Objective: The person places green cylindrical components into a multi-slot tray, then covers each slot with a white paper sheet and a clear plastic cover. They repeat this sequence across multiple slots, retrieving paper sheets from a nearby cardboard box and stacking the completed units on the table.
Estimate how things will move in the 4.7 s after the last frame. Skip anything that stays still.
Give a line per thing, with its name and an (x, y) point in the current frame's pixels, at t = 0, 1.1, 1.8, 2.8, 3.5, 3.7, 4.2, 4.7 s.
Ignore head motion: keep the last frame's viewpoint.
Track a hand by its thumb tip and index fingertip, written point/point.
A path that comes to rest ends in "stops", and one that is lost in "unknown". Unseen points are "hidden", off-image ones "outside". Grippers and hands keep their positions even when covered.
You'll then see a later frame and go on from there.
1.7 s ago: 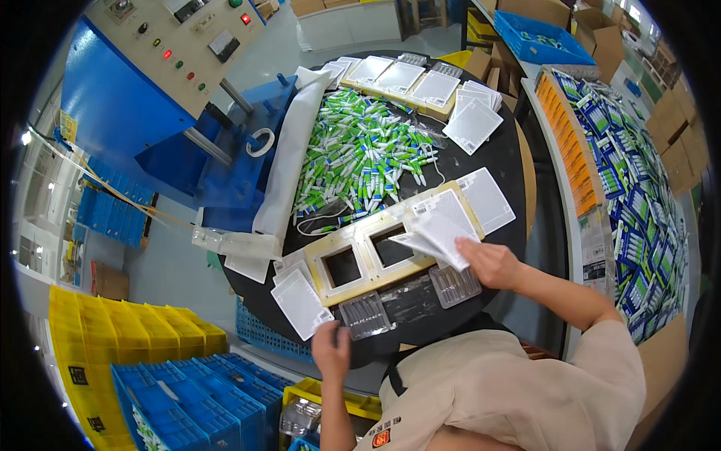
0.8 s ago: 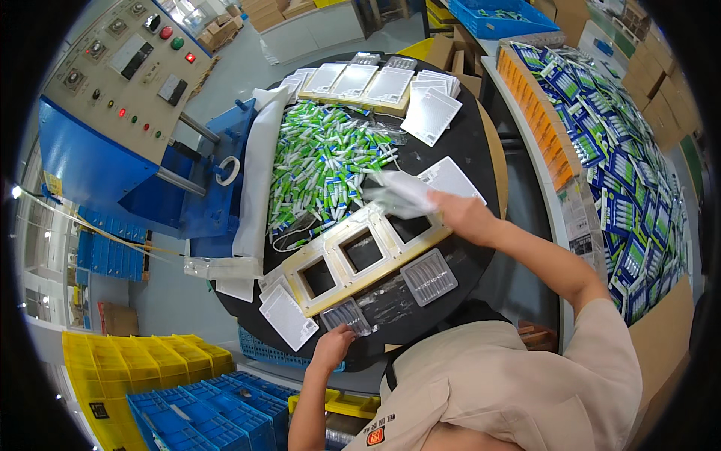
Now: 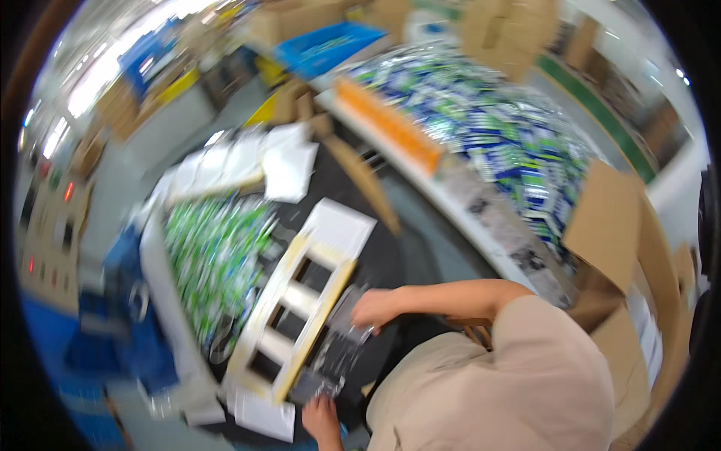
clear plastic blister tray: (354, 313) (287, 322) stops
clear plastic blister tray: (314, 387) (308, 393) (316, 385) (264, 366) stops
clear plastic blister tray: hidden (362, 330) (362, 330) (355, 322) (308, 278) (309, 276) (308, 276) (302, 280)
left hand: (331, 402)/(328, 401) (334, 403)/(331, 398) (338, 396)/(335, 393) (330, 365)/(325, 364) (387, 348)/(374, 334) (385, 347)/(372, 336) (250, 330)/(241, 326) (262, 319)/(260, 319)
right hand: (379, 333)/(367, 327) (312, 332)/(304, 329) (314, 332)/(300, 333) (380, 332)/(376, 330) (350, 283)/(345, 282) (340, 283)/(335, 280) (335, 287)/(333, 284) (261, 264)/(265, 255)

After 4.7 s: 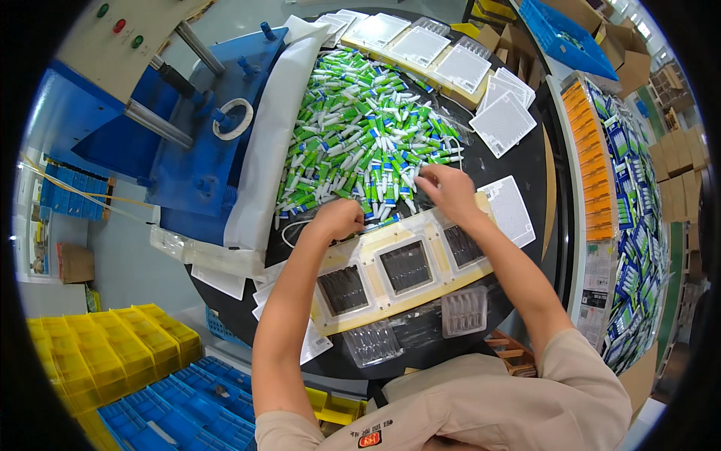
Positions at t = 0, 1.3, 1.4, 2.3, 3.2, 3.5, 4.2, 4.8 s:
green and white tube: hidden (322, 302) (325, 298) (320, 286) (323, 291) stops
green and white tube: hidden (348, 284) (343, 285) (329, 284) stops
green and white tube: hidden (318, 235) (318, 235) (318, 235) (318, 235) (318, 235) (326, 233) (340, 286)
left hand: (363, 229)/(358, 226) (328, 316)/(321, 309) (335, 314)/(330, 307) (337, 298)/(330, 288) (339, 294)/(334, 286) (340, 295)/(334, 287) (316, 238)/(315, 230) (344, 296)/(340, 287)
right hand: (419, 184)/(426, 177) (368, 292)/(355, 286) (365, 297)/(352, 290) (327, 201)/(324, 197) (359, 287)/(354, 280) (361, 298)/(349, 289) (311, 207)/(313, 200) (386, 291)/(376, 284)

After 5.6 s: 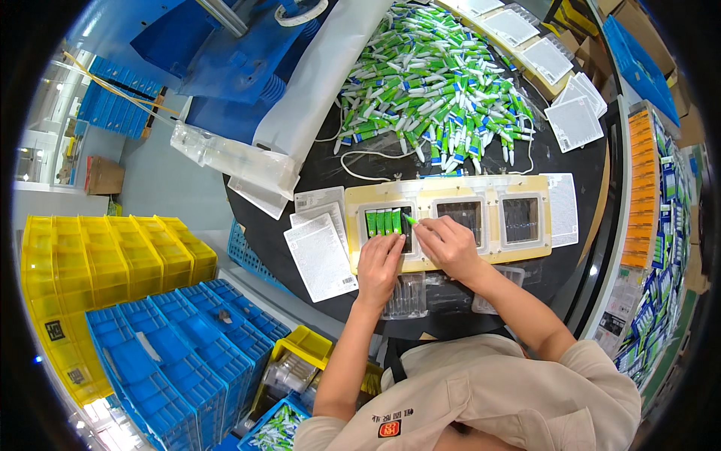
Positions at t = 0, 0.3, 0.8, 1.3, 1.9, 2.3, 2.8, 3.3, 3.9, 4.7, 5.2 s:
green and white tube: hidden hidden hidden hidden (440, 207) (449, 222) stops
green and white tube: hidden hidden hidden (433, 153) (480, 223) (464, 222) stops
green and white tube: hidden hidden hidden hidden hidden hidden hidden (453, 147) (476, 221) (470, 219) (471, 221)
green and white tube: hidden hidden hidden hidden hidden hidden hidden (467, 147) (467, 223) (466, 223) (466, 217)
left hand: (396, 255)/(402, 237) (397, 255)/(402, 240) (394, 256)/(397, 236) (395, 218)/(391, 207) (427, 211)/(415, 219) (443, 233)/(432, 239) (443, 205)/(441, 195) (448, 149)/(437, 147) (446, 237)/(460, 226) (453, 249)/(450, 230) (466, 256)/(465, 230)
right hand: (422, 238)/(419, 227) (409, 236)/(414, 225) (409, 248)/(408, 231) (420, 166)/(427, 155) (472, 235)/(474, 223) (452, 235)/(456, 223) (476, 166)/(479, 168) (468, 144)/(479, 145) (482, 243)/(475, 227) (489, 172)/(486, 166) (500, 167)/(501, 161)

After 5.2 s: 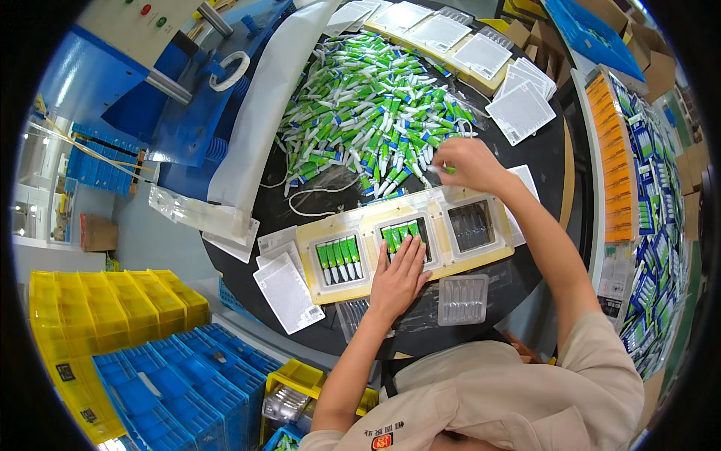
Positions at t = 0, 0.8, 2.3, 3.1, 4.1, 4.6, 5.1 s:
green and white tube: (443, 169) (425, 247) (422, 239) stops
green and white tube: hidden hidden hidden (432, 235) (457, 225) stops
green and white tube: hidden hidden hidden (486, 219) (463, 222) stops
green and white tube: hidden hidden hidden hidden (416, 164) (464, 225) (459, 221)
green and white tube: hidden hidden hidden hidden (436, 153) (481, 219) (469, 222)
left hand: (426, 272)/(420, 246) (422, 273)/(417, 248) (395, 250)/(386, 227) (433, 235)/(428, 223) (408, 179)/(416, 174) (457, 235)/(473, 221) (458, 246)/(466, 232)
right hand: (443, 178)/(442, 171) (438, 263)/(431, 255) (422, 208)/(429, 193) (488, 227)/(491, 218) (439, 154)/(444, 150) (497, 238)/(497, 228) (484, 251)/(482, 239)

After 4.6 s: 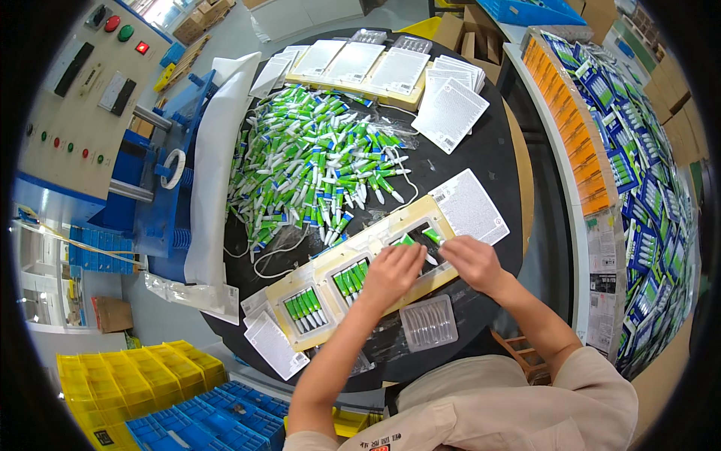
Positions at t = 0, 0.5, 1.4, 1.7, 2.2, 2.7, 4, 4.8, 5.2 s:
white printed backing card: (472, 209) (472, 209) (472, 209) (472, 209) (471, 208) (469, 208) (410, 270) stops
white printed backing card: (276, 345) (276, 345) (276, 345) (276, 345) (276, 345) (278, 338) (296, 324) (317, 305) (312, 309)
white printed backing card: (449, 115) (449, 115) (449, 115) (449, 115) (449, 115) (449, 115) (445, 115) (371, 278) (364, 289)
left hand: (408, 263)/(420, 245) (418, 271)/(421, 255) (443, 280)/(433, 248) (439, 281)/(427, 248) (419, 286)/(407, 255) (306, 359)/(278, 341) (321, 351)/(313, 333) (349, 338)/(341, 323) (336, 325)/(331, 312)
right hand: (449, 255)/(445, 246) (442, 269)/(437, 260) (454, 240)/(449, 227) (438, 250)/(437, 236) (466, 236)/(457, 219) (499, 225)/(489, 206) (469, 130)/(455, 113) (358, 308)/(354, 279) (403, 307)/(370, 294)

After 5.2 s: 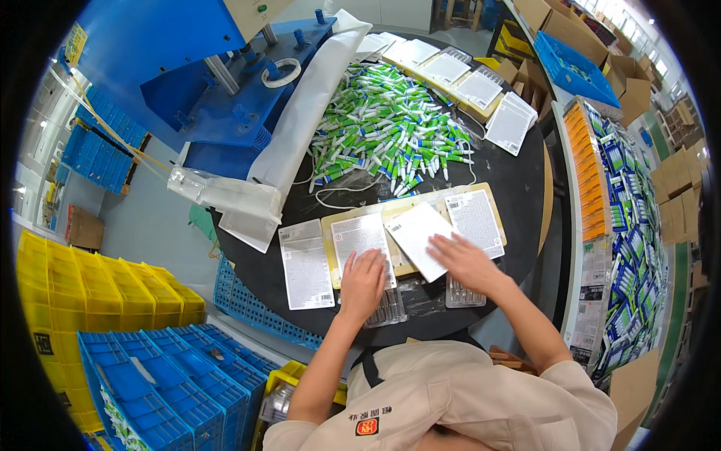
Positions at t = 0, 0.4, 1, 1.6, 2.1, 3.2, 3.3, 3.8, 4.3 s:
white printed backing card: (363, 250) (360, 252) (361, 252) (359, 253) (361, 253) (346, 250) (354, 253) (359, 253) (365, 251)
white printed backing card: (424, 239) (442, 218) (420, 240) stops
left hand: (383, 271)/(383, 256) (403, 267)/(399, 247) (376, 293)/(364, 263) (388, 256)/(383, 226) (286, 296)/(287, 287) (361, 278)/(357, 254) (374, 273)/(367, 251) (398, 281)/(380, 252) (375, 291)/(357, 266)
right hand: (452, 263)/(431, 243) (462, 252)/(449, 227) (427, 273)/(420, 246) (391, 249)/(400, 219) (396, 238)/(404, 210) (453, 248)/(444, 245) (455, 257)/(446, 253) (430, 267)/(423, 262) (360, 255)/(355, 227)

